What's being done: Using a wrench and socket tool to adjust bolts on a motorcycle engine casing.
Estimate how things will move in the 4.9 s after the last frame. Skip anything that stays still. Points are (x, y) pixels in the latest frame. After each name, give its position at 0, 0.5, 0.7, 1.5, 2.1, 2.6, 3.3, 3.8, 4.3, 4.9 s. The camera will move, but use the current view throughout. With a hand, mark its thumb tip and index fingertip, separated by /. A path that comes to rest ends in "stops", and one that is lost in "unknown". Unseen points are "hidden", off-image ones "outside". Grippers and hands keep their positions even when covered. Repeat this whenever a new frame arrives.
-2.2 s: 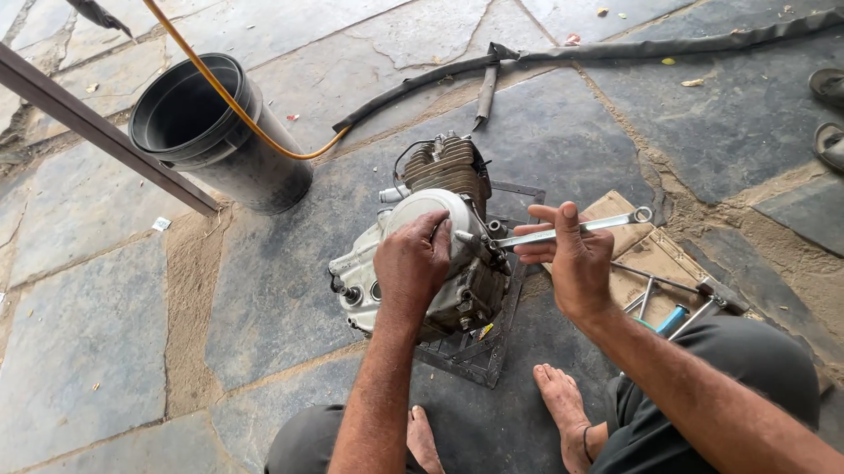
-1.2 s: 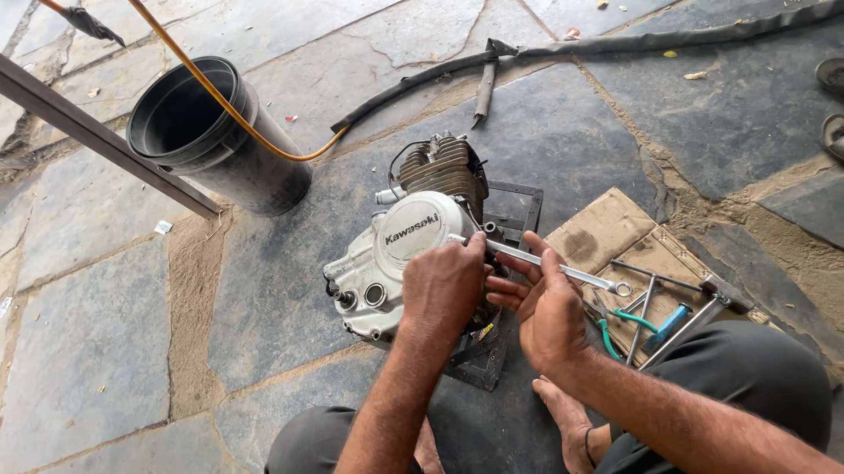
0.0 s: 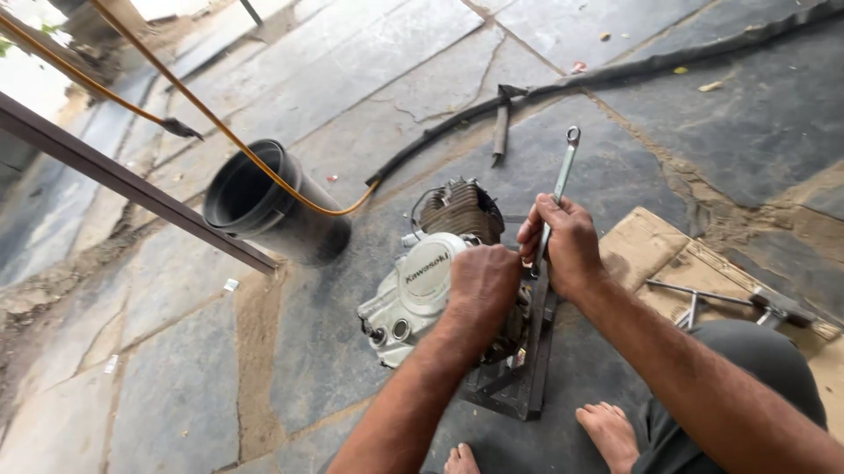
silver ring wrench: (554, 201) (568, 197) (564, 197) (561, 225) (556, 275) (542, 309) (479, 233) (502, 217) (553, 233) (561, 272)
left hand: (501, 272)/(501, 276) (491, 278)/(488, 274) (486, 282)/(484, 276) (439, 263)/(436, 255) (439, 257)/(438, 252) (442, 259)/(439, 254) stops
right hand: (545, 195)/(535, 219) (555, 192)/(544, 216) (551, 194)/(540, 216) (547, 220)/(533, 233) (543, 272)/(530, 266) (540, 301)/(526, 291) (469, 223)/(471, 212) (496, 201)/(495, 206) (535, 213)/(537, 220) (563, 262)/(548, 258)

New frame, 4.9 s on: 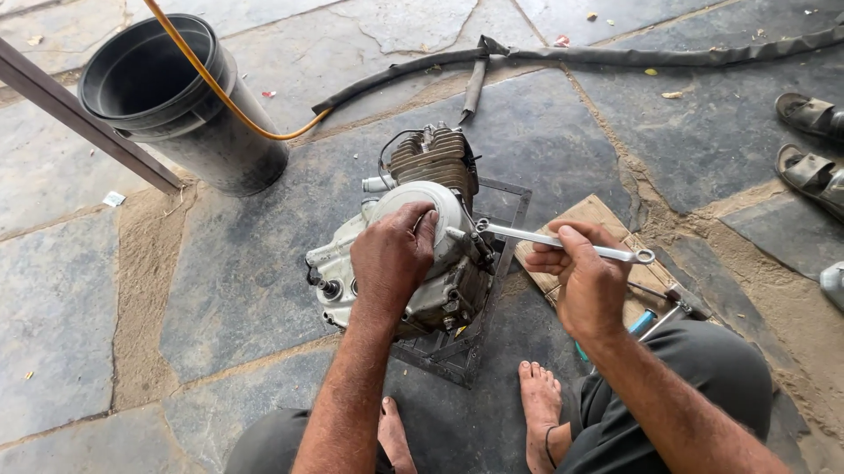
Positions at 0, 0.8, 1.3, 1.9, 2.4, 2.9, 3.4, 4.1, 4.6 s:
silver ring wrench: (564, 242) (552, 250) (466, 182) (549, 175) (557, 239) (559, 234) (469, 178) (586, 138) (613, 143)
left hand: (434, 215)/(429, 209) (432, 212)/(427, 205) (433, 215)/(428, 210) (435, 216)/(429, 208) (433, 216)/(428, 210) (434, 217)/(429, 209) (432, 217)/(427, 210) (488, 231)/(467, 231) (479, 247)/(476, 238)
right hand: (569, 232)/(553, 226) (564, 238)/(543, 241) (448, 172)/(447, 166) (542, 165)/(543, 180) (547, 230)/(552, 232) (560, 219)/(567, 211) (460, 175)/(462, 164) (593, 123)/(585, 121) (620, 126)/(612, 122)

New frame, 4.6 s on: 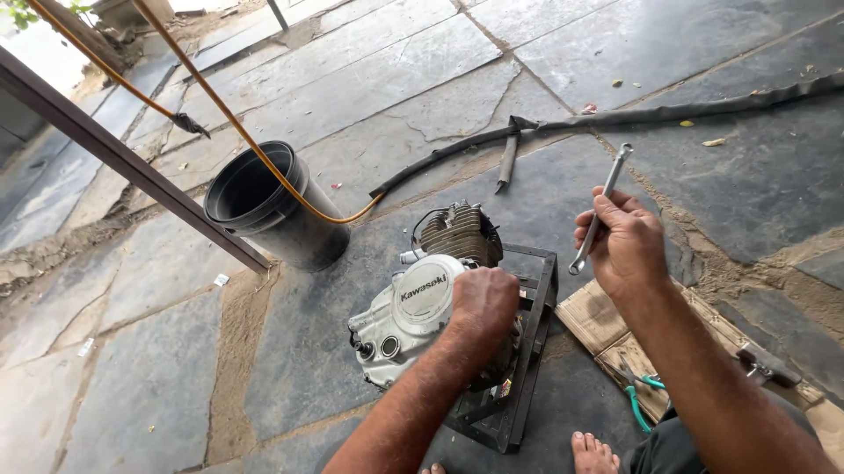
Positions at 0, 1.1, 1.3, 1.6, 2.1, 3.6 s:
silver ring wrench: (600, 209) (594, 219) (596, 219) (594, 225) (506, 275) (680, 322)
left hand: (494, 308)/(492, 300) (484, 302)/(482, 295) (485, 305)/(481, 295) (472, 303)/(467, 301) (474, 292)/(464, 291) (393, 268)/(426, 276)
right hand: (602, 195)/(597, 191) (588, 208)/(581, 200) (590, 206)/(584, 199) (581, 211)/(575, 205) (494, 288)/(487, 290) (672, 341)/(672, 332)

